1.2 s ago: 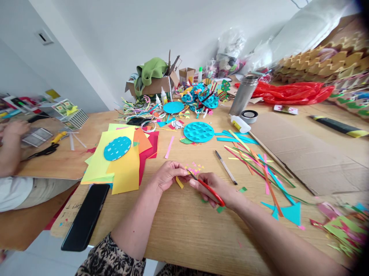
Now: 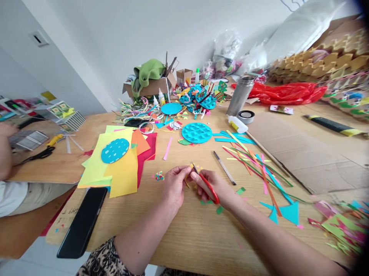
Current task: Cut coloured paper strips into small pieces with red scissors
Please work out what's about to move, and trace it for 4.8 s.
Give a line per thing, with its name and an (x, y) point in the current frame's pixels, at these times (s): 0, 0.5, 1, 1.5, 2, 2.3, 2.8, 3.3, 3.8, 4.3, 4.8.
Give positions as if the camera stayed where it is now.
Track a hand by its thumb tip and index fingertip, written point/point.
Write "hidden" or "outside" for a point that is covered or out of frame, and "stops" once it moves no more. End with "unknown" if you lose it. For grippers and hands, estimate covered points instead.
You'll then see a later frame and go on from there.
yellow paper strip: (187, 182) (187, 183) (188, 183) (191, 167) (184, 172) (178, 177) (177, 178) (177, 179) (177, 179) (182, 172) (187, 170)
left hand: (193, 168)/(192, 170) (193, 169)/(192, 171) (194, 169)/(192, 170) (193, 167)/(192, 169) (188, 169)/(185, 170) (188, 171)/(186, 171) (188, 172)/(185, 173) (188, 172)/(186, 173) (188, 172)/(187, 174) (189, 166)/(189, 167) (191, 167)/(190, 168)
right hand: (188, 175)/(197, 184) (188, 176)/(196, 184) (187, 176)/(197, 184) (189, 172)/(201, 183) (187, 178)/(198, 189) (186, 181)/(197, 190) (186, 183)/(198, 190) (185, 184)/(199, 191) (185, 184)/(200, 190) (188, 176)/(200, 186) (187, 176)/(197, 185)

